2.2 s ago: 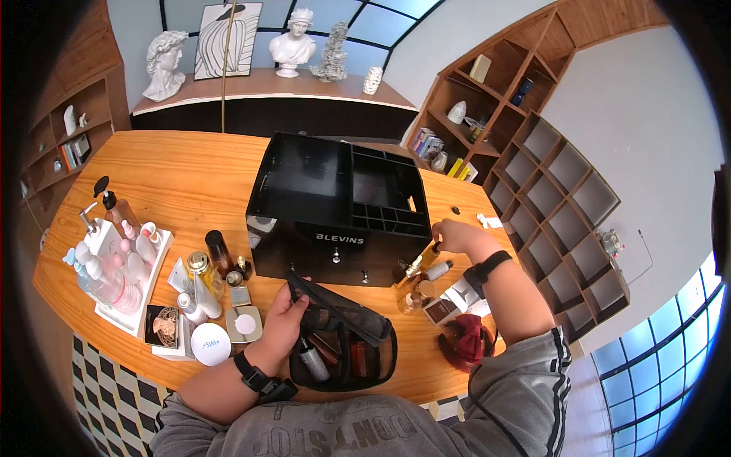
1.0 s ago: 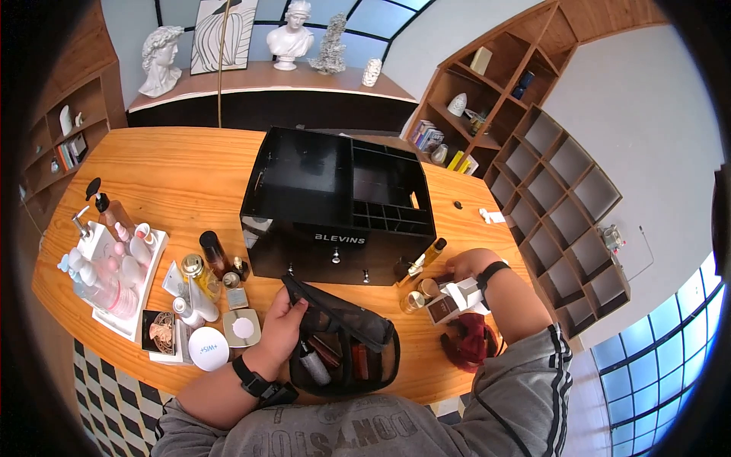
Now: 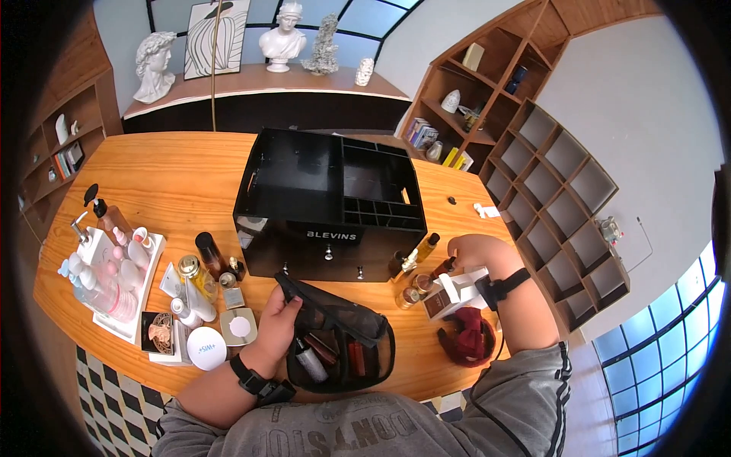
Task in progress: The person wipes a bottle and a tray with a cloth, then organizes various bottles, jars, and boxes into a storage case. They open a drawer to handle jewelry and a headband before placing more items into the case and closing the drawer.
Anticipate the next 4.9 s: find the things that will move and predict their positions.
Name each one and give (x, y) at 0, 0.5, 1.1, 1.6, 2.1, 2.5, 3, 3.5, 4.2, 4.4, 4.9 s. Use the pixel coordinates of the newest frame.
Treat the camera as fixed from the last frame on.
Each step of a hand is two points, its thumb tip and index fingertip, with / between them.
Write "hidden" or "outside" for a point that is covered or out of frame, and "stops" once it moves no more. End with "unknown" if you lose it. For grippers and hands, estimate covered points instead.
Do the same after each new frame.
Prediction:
small amber bottle with black cap: (356, 358) (356, 358) hidden hidden (443, 255) (429, 265) (426, 266) (422, 274) hidden hidden hidden
right hand: (455, 269)/(452, 255) (455, 267)/(454, 257) (350, 339)/(337, 322) (379, 351)/(365, 320) (449, 260)/(458, 248) (438, 264)/(439, 255) (439, 266)/(434, 255) (435, 271)/(428, 262) (418, 257)/(415, 253) (418, 260)/(414, 254) (420, 254)/(415, 248)

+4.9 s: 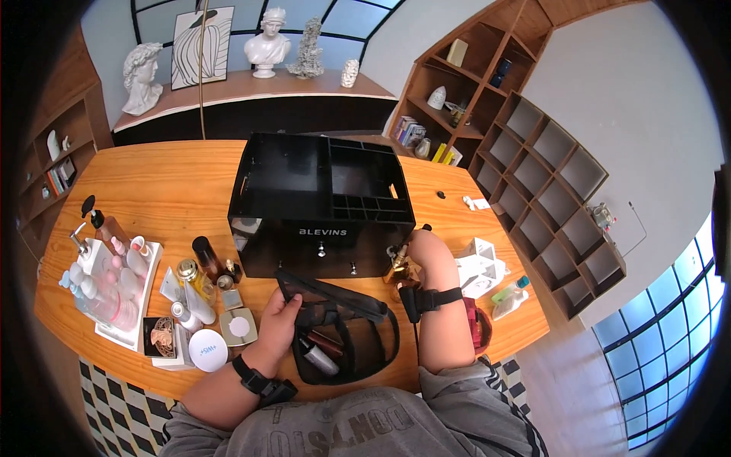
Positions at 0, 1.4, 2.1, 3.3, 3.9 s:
right hand: (410, 246)/(406, 242) (408, 257)/(403, 255) (422, 240)/(413, 237) (308, 361)/(306, 343) (311, 365)/(302, 343)

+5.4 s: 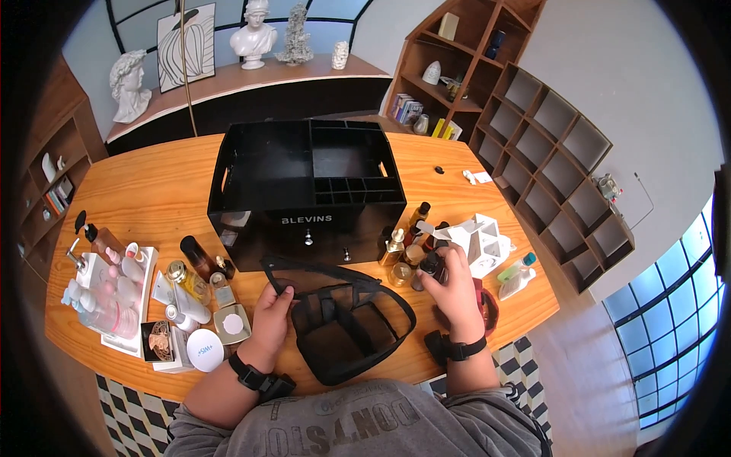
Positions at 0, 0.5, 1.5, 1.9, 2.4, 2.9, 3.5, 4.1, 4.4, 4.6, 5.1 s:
black mesh cosmetic bag: (347, 328) (348, 327) (346, 332) (364, 314) (326, 316) (324, 332) (324, 334) (318, 324) (318, 305) (326, 283) (311, 291)
left hand: (289, 288)/(294, 278) (289, 288)/(295, 278) (301, 305)/(306, 294) (314, 319)/(325, 299) (295, 306)/(293, 273) (303, 314)/(305, 293) (304, 316)/(303, 296) (292, 313)/(288, 303) (290, 310)/(275, 302) (299, 315)/(283, 298) (287, 310)/(286, 299)
right hand: (422, 276)/(438, 254) (416, 280)/(429, 260) (401, 315)/(397, 294) (421, 265)/(411, 239) (322, 286)/(300, 261) (301, 313)/(302, 298) (299, 313)/(298, 309) (344, 312)/(342, 308) (365, 284)/(366, 279) (360, 287)/(360, 282) (322, 321)/(316, 316)

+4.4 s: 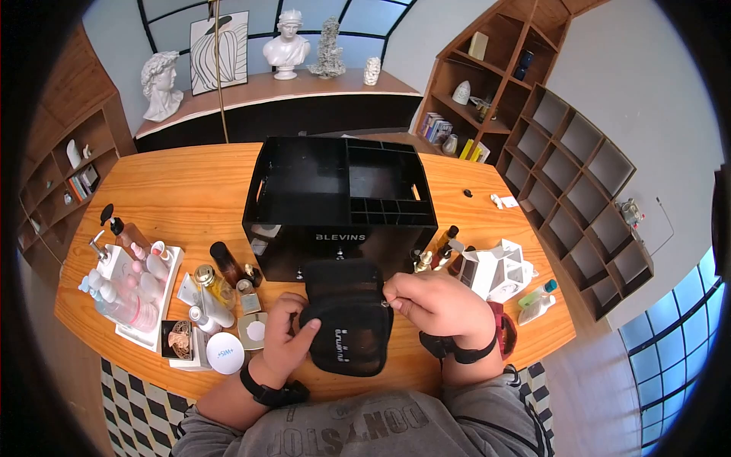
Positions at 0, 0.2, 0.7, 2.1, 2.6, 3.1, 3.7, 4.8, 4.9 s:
black mesh cosmetic bag: (347, 320) (356, 300) (341, 307) (344, 310) (345, 308) (345, 311) (324, 306) (516, 189) (540, 178)
left hand: (317, 323)/(304, 314) (325, 328)/(312, 311) (315, 323)/(315, 312) (314, 322)/(318, 299) (316, 321)/(319, 297) (314, 321)/(318, 296) (276, 291)/(294, 281) (319, 324)/(320, 309) (319, 320)/(321, 307)
right hand: (395, 304)/(397, 299) (390, 307)/(391, 302) (349, 336)/(345, 331) (360, 334)/(355, 328) (370, 333)/(368, 327) (366, 337)/(364, 333) (358, 342)/(354, 337) (531, 229)/(514, 220) (549, 218)/(533, 210)

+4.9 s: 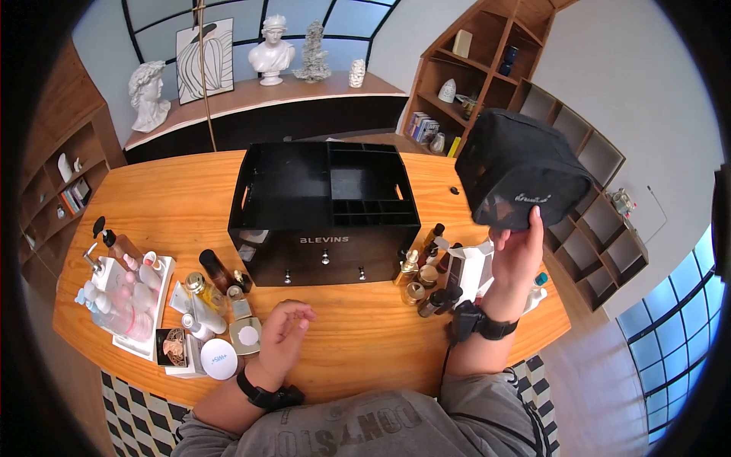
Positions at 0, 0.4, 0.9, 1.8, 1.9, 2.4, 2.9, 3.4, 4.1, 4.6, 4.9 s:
black mesh cosmetic bag: (521, 171) (487, 189) (454, 211) (443, 202) stops
clear bottle with teal cap: (536, 292) (536, 292) (536, 292) (536, 292) (536, 292) (536, 292) (536, 292) (536, 292) (526, 301) (531, 248) (511, 243)
slim pale green bottle: (521, 291) (521, 291) (521, 291) (521, 291) (521, 291) (521, 291) (521, 291) (521, 291) (521, 289) (524, 236) (510, 231)
right hand: (533, 211)/(515, 204) (501, 202)/(492, 214) (476, 212)/(470, 231) (356, 247)/(357, 222) (358, 244)/(358, 223) (361, 241)/(358, 226) (374, 250)/(362, 232) (419, 260)/(418, 233) (529, 278)/(541, 280) (535, 223)/(547, 224) (513, 218)/(525, 213)

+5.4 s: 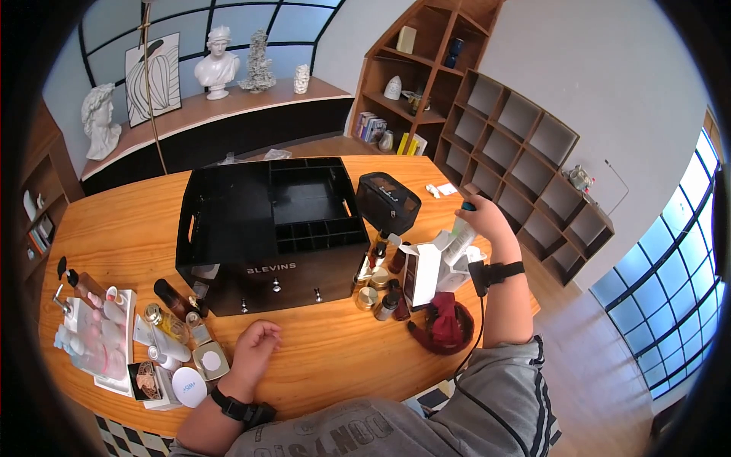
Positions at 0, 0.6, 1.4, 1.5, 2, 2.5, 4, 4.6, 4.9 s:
slim pale green bottle: (460, 225) (469, 256) hidden hidden hidden hidden hidden hidden hidden
open white and brown carton: (420, 273) (420, 273) (420, 273) (420, 273) (432, 266) (505, 279) (491, 284) stops
right hand: (458, 215)/(465, 207) (467, 227)/(468, 215) (467, 234)/(475, 224) (451, 244)/(457, 226) (437, 278)/(441, 259) (502, 283)/(511, 274) (376, 306)/(373, 285) (377, 310)/(373, 291) (399, 245)/(400, 235)

